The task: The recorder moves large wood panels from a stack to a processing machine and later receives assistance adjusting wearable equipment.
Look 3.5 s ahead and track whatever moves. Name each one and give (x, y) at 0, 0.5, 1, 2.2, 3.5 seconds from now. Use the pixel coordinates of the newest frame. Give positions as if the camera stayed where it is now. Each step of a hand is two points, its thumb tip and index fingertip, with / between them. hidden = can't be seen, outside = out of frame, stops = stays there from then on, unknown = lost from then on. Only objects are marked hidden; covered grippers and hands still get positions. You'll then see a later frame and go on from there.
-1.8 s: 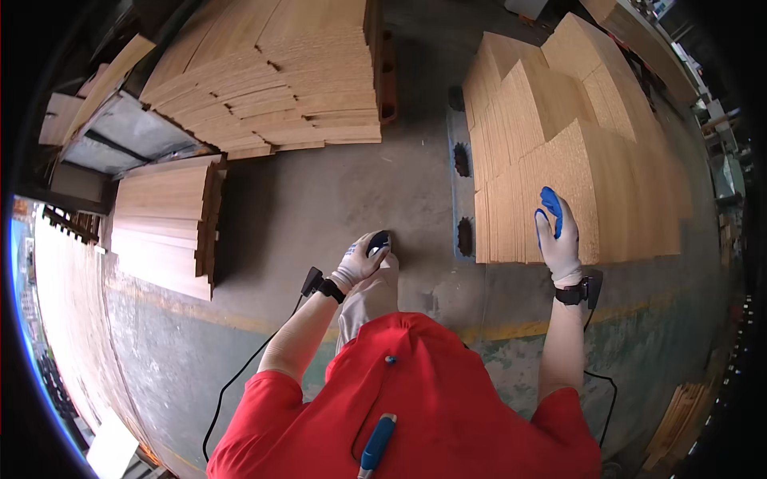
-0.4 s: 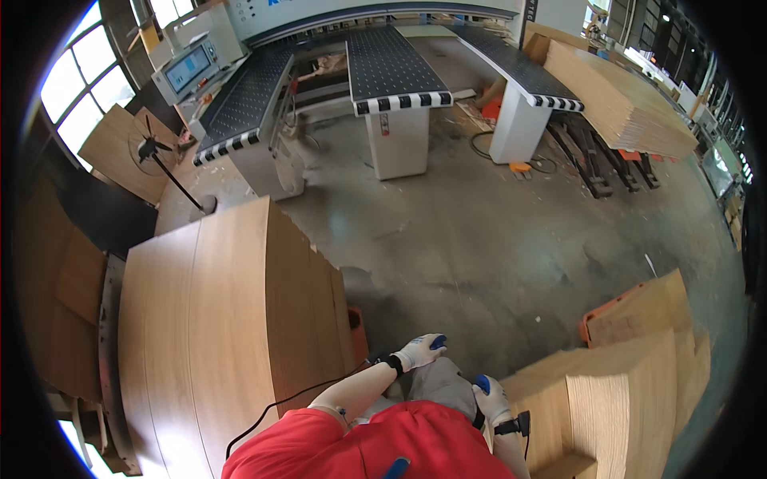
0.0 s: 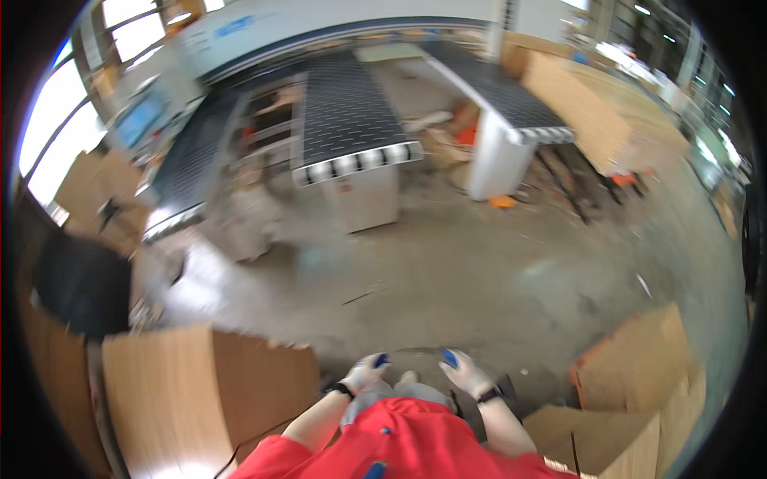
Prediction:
large wood-grain panel: (621, 102) (621, 102) (621, 102) (646, 112) (610, 88)
left hand: (388, 364)/(385, 356) (459, 248)/(457, 247) (528, 188)/(530, 188) (624, 127)/(628, 127) (598, 120)/(599, 126)
right hand: (443, 363)/(448, 352) (482, 275)/(489, 274) (545, 239)/(544, 248) (621, 197)/(622, 205) (608, 127)/(603, 129)

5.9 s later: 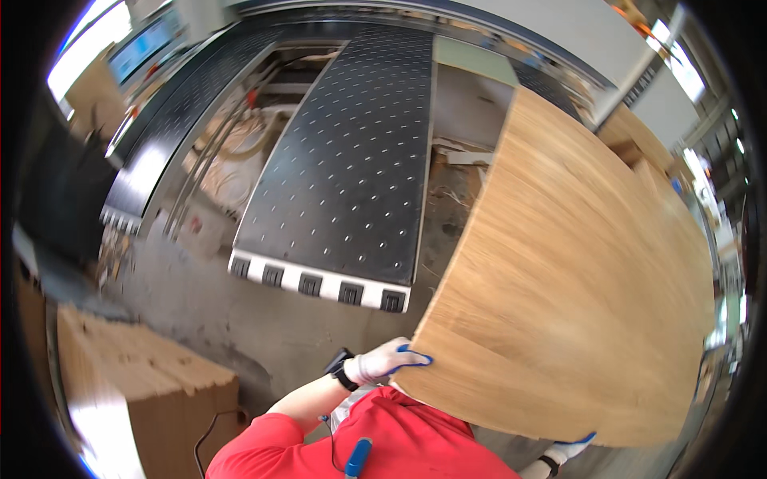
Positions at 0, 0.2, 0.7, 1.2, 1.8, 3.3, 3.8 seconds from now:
large wood-grain panel: (587, 281) (571, 285) (586, 320) (623, 388) (639, 384) (623, 381) (593, 343)
left hand: (427, 359)/(434, 361) (355, 288)/(368, 286) (353, 155)/(353, 163) (528, 322)/(533, 296) (565, 318)/(562, 304) (513, 390)/(503, 384) (438, 433)/(437, 436)
right hand: (595, 428)/(586, 413) (559, 440)/(561, 417) (447, 363)/(441, 354) outside/(435, 477) outside (644, 472)/(642, 473) (592, 470)/(583, 463)

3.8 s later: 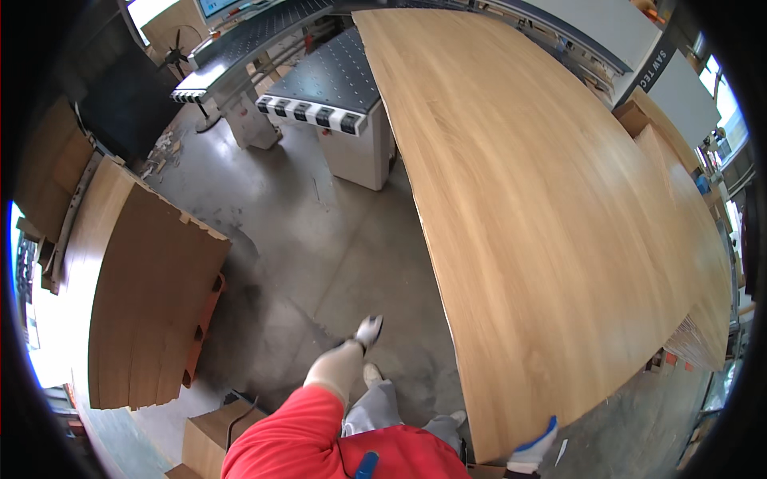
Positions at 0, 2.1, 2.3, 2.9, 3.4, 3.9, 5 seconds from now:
large wood-grain panel: (539, 198) (368, 97) (369, 101) (343, 85) (292, 72) (271, 67) (252, 67)
left hand: (367, 311)/(367, 317) (314, 270)/(322, 268) (300, 317)/(307, 315) (288, 237)/(296, 236) (244, 174)/(253, 175) (217, 140)/(222, 143) (219, 265)/(224, 268)
right hand: (551, 414)/(539, 401) (490, 119)/(502, 115) (481, 114)/(490, 113) (435, 73)/(455, 74) (350, 59)/(365, 51) (317, 50)/(329, 40) (346, 74)/(359, 64)

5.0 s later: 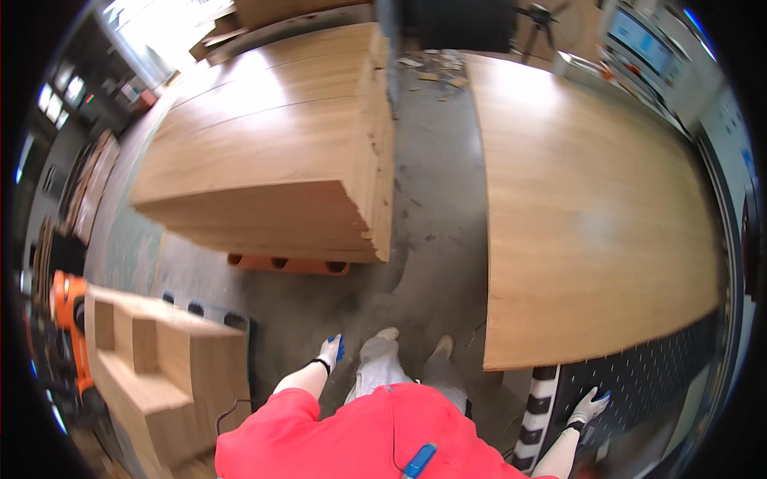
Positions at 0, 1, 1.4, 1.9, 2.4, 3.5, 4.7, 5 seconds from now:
left hand: (340, 333)/(341, 339) outside outside unknown
right hand: (597, 387)/(612, 391) (279, 456)/(278, 449) outside outside outside unknown

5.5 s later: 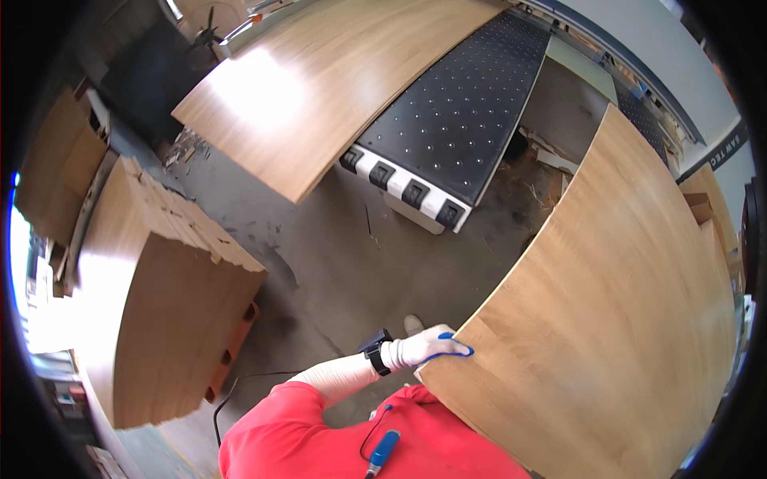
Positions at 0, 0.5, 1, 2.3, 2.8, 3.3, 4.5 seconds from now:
large wood-grain panel: (623, 317) (467, 71) (550, 224) outside (624, 405) (612, 462) (522, 313)
left hand: (458, 356)/(466, 356) (345, 172)/(357, 173) (340, 88)/(344, 91) (496, 253)/(481, 230) (468, 408)/(449, 394) (466, 445)/(470, 438) (307, 314)/(284, 288)

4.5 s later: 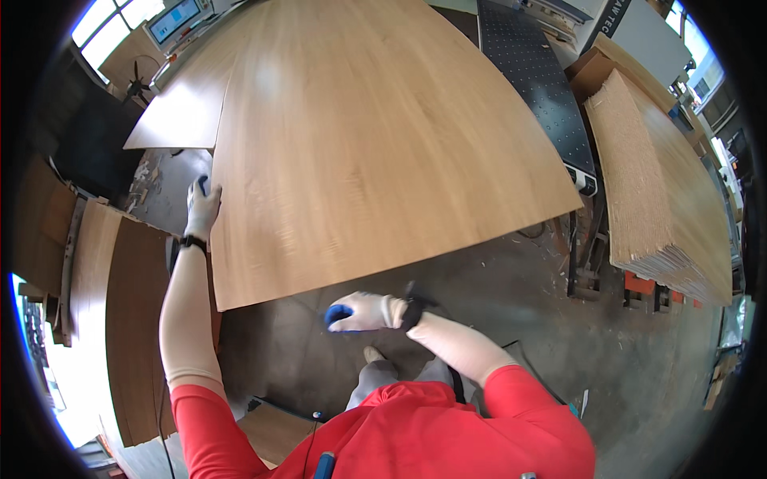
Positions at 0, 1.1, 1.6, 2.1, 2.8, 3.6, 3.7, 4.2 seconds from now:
large wood-grain panel: (360, 132) (268, 76) (226, 86) (212, 53) (222, 37) (239, 39) stops
left hand: (215, 188)/(202, 179) (240, 223)/(249, 221) (152, 198)/(155, 206) (210, 214)/(211, 220) (207, 168)/(205, 173) (304, 177)/(313, 181) (324, 161)/(335, 166) (561, 218)/(566, 219)
right hand: (339, 313)/(338, 306) (537, 149)/(524, 155) (314, 141)/(317, 145) (285, 71)/(304, 60) (277, 54)/(291, 43) (429, 173)/(450, 171) (461, 205)/(480, 212) (446, 356)/(446, 365)

